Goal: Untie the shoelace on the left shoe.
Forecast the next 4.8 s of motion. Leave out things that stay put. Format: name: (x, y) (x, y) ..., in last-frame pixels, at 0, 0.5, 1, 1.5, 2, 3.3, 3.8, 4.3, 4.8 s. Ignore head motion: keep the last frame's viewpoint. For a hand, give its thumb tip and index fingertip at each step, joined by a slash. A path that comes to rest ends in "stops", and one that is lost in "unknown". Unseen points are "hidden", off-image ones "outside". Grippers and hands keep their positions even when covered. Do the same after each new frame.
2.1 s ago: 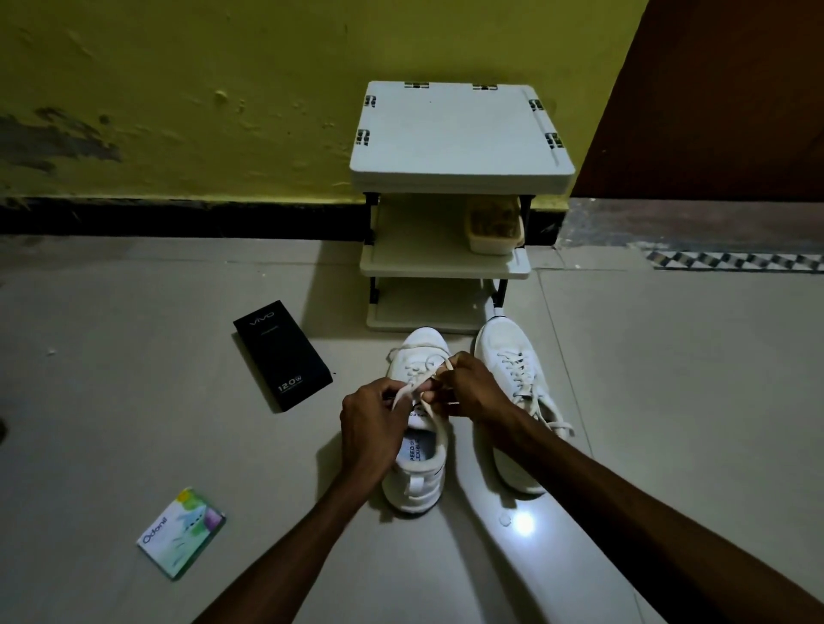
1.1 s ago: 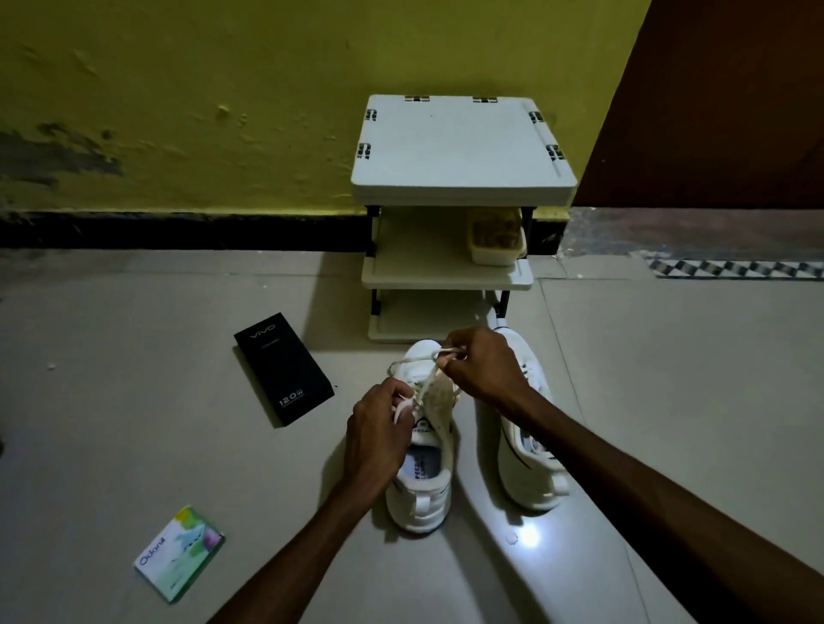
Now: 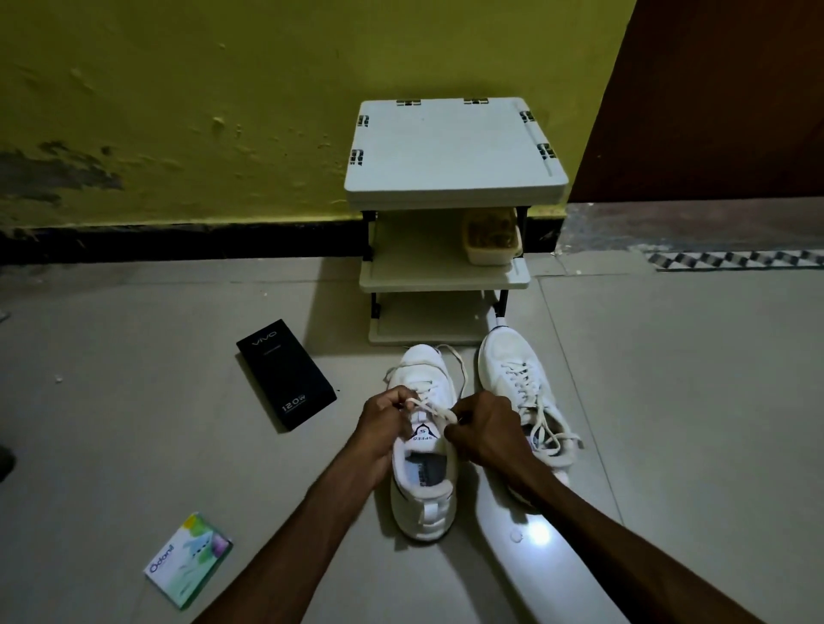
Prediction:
white shoelace: (427, 404) (427, 396) (444, 401) (430, 390) (387, 370) (405, 399) (411, 390) (403, 402) (424, 397)
left hand: (408, 438)/(421, 414) (407, 355)/(417, 374) (452, 398)/(436, 417) (436, 380)/(432, 364) (366, 337)/(362, 329) (407, 411)/(386, 378) (395, 419)/(397, 401) (412, 417)/(407, 402) (414, 419)/(410, 400)
right hand: (446, 427)/(456, 436) (446, 429)/(458, 439) (439, 419)/(461, 435) (441, 426)/(457, 434) (438, 428)/(462, 436) (416, 402)/(416, 392) (443, 366)/(457, 368) (418, 397)/(417, 393) (444, 395)/(427, 390)

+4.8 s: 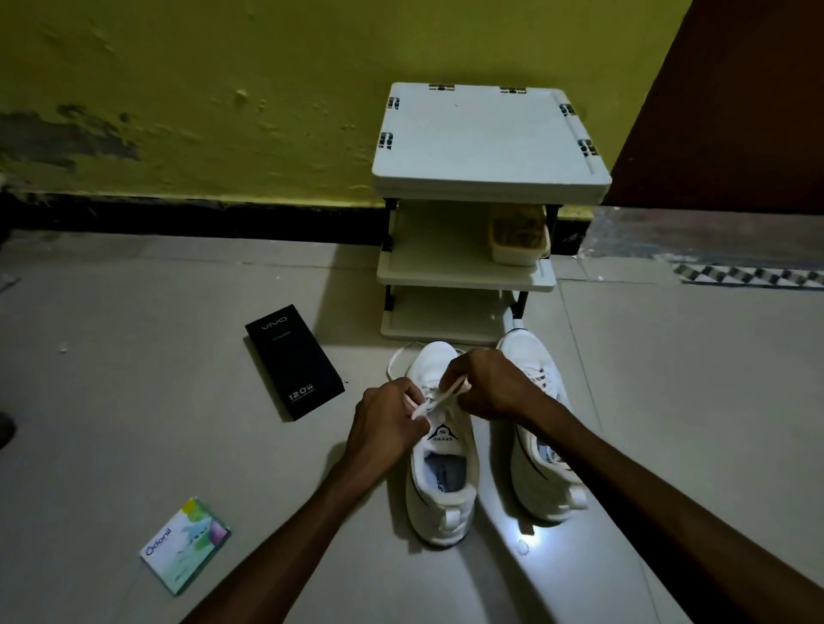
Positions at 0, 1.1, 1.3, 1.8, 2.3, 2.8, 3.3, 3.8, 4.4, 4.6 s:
white shoelace: (438, 398) (452, 380) (437, 404) (442, 386) (449, 388) (436, 394) (436, 409) (447, 383) (454, 401) (457, 406)
left hand: (426, 419)/(423, 400) (425, 410)/(430, 409) (427, 411)/(432, 411) (424, 418)/(427, 421) (426, 414)/(429, 417) (424, 423)/(425, 426) (429, 422)/(428, 424) (423, 426)/(426, 428) (446, 411)/(448, 394) (448, 413)/(450, 408)
right hand: (458, 397)/(441, 390) (481, 361)/(467, 347) (444, 400)/(447, 397) (453, 362)/(453, 357) (448, 379)/(443, 374) (439, 390)/(442, 369) (444, 407)/(436, 390) (459, 363)/(454, 335) (457, 420)/(470, 425) (455, 425)/(467, 423)

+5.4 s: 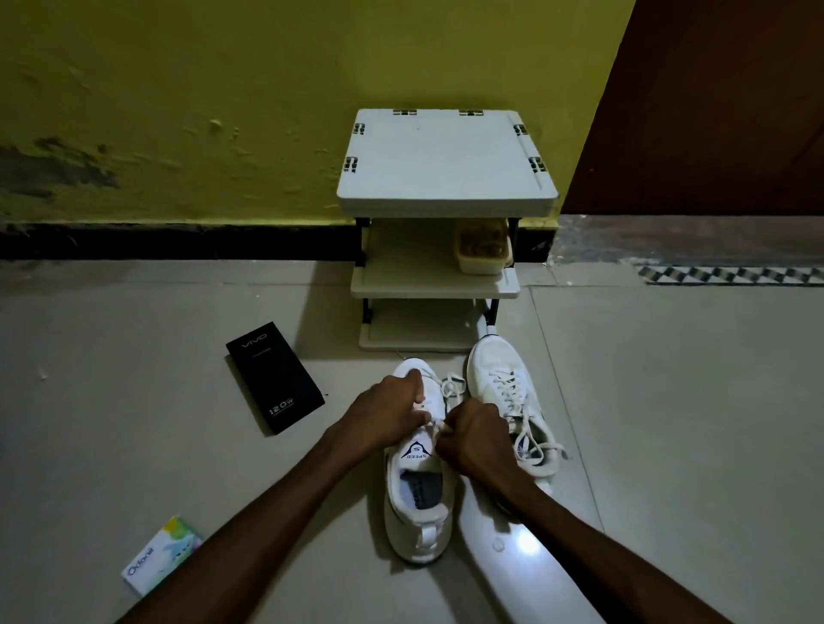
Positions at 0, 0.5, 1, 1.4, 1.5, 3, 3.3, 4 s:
white shoelace: (431, 409) (410, 386) (429, 406) (419, 396) (384, 385) (395, 422) (409, 409) (404, 405)
left hand: (430, 410)/(417, 397) (379, 339)/(386, 339) (425, 394)/(434, 359) (412, 367)/(420, 378) (349, 321)/(356, 315) (398, 427)/(386, 396) (393, 426)/(395, 396) (401, 425)/(394, 385)
right hand: (443, 437)/(450, 441) (439, 443)/(451, 439) (441, 442)/(450, 440) (442, 442)/(452, 440) (442, 441)/(451, 440) (400, 409)/(405, 402) (422, 378)/(435, 378) (417, 399)/(424, 395)

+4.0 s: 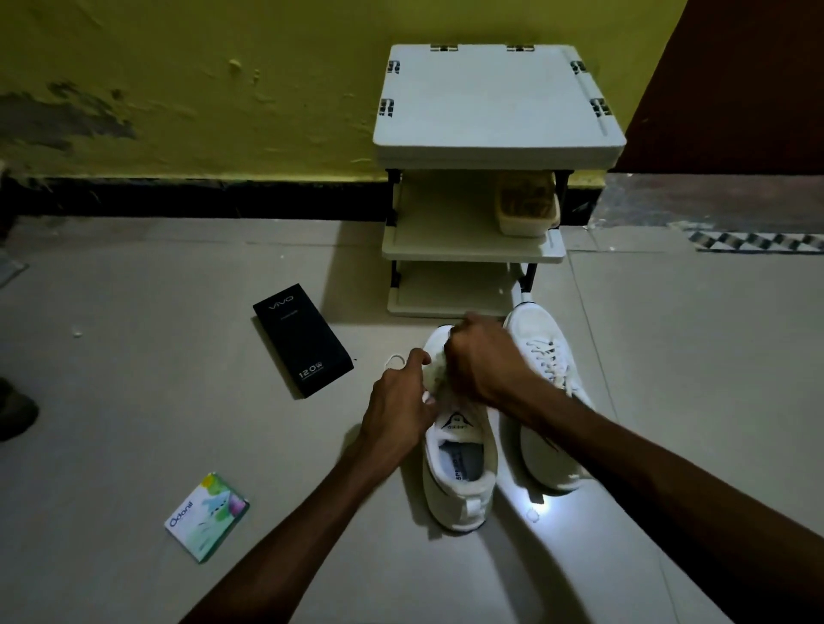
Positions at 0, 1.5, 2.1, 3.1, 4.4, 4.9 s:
white sneaker: (456, 430) (455, 431) (457, 432) (460, 433) (446, 430) (436, 433)
white shoelace: (438, 373) (479, 346) (444, 389) (463, 388) (462, 386) (454, 383)
left hand: (434, 393)/(428, 352) (436, 398)/(429, 380) (441, 395)/(427, 405) (449, 396)/(462, 379) (454, 342)/(456, 374) (458, 371)/(453, 361)
right hand: (451, 367)/(459, 363) (517, 266)/(517, 268) (446, 385)/(455, 377) (474, 404)/(493, 410) (482, 423)/(496, 426) (464, 413)/(482, 422)

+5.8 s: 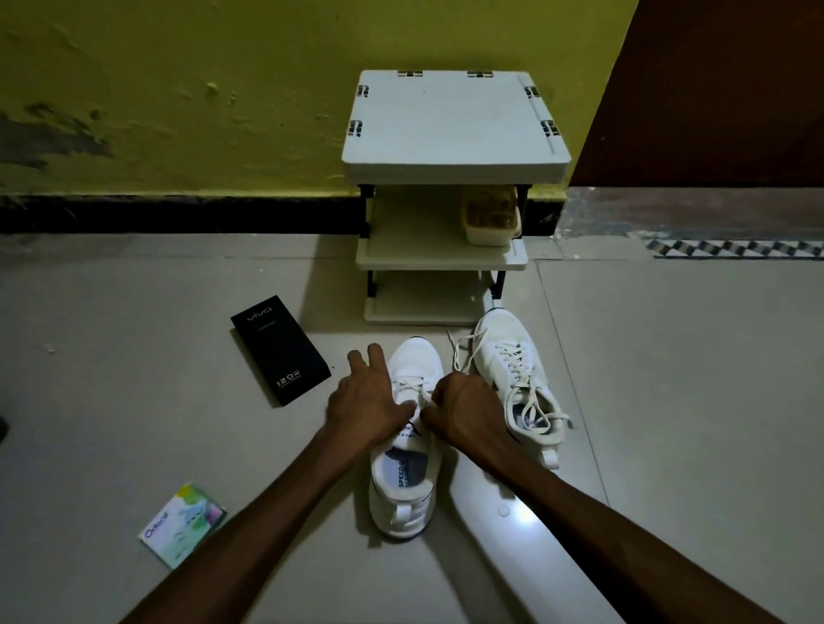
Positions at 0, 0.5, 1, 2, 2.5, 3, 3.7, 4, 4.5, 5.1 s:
white shoelace: (417, 387) (410, 383) (392, 386) (434, 350) (397, 382) (424, 339) (413, 365) (433, 359) (428, 386) (419, 386)
left hand: (413, 401)/(379, 358) (390, 397)/(391, 391) (386, 397)/(392, 391) (389, 402)/(393, 394) (390, 399)/(393, 393) (394, 399)/(398, 392) (395, 394)/(393, 395) (396, 397)/(394, 378) (427, 388)/(427, 380) (390, 361)/(399, 359)
right hand: (426, 411)/(451, 411) (427, 391)/(440, 386) (404, 360)/(413, 354) (465, 300)/(472, 306) (398, 378)/(401, 367) (453, 267)/(443, 277) (424, 338)/(426, 335) (433, 324)/(440, 309) (436, 403)/(455, 418) (442, 413)/(454, 415)

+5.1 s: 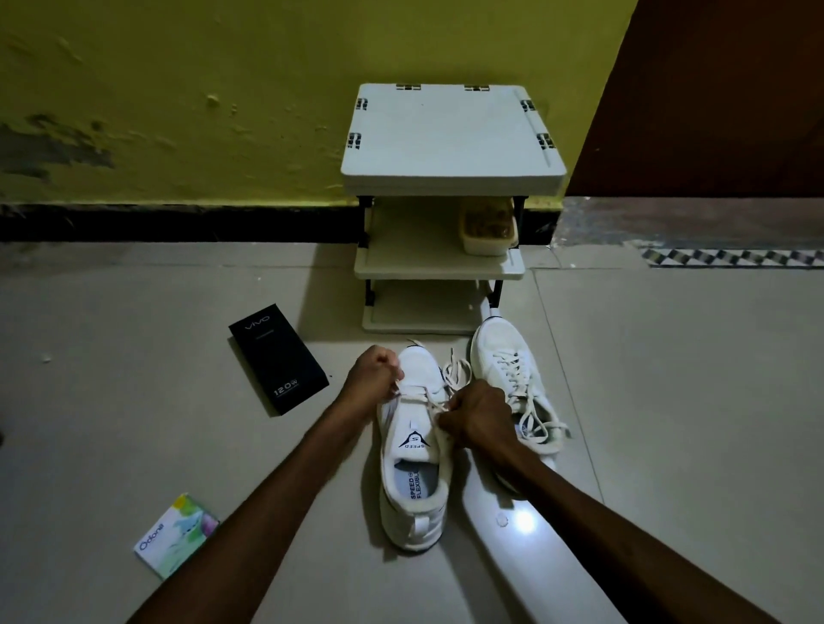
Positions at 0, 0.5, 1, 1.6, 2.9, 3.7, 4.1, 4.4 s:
white shoelace: (417, 395) (407, 381) (402, 370) (404, 373) (420, 382) (447, 322) (439, 372) (430, 381)
left hand: (389, 370)/(397, 368) (377, 336)/(388, 341) (362, 295)/(382, 303) (369, 309)/(377, 314) (413, 395)/(386, 378) (388, 402)/(391, 400) (407, 397)/(402, 394) (409, 403)/(402, 384)
right hand: (440, 423)/(452, 424) (441, 420)/(454, 420) (438, 423)/(452, 422) (443, 421)/(454, 423) (439, 390)/(432, 381) (472, 233)/(463, 232) (457, 357)/(457, 369) (440, 384)/(455, 389)

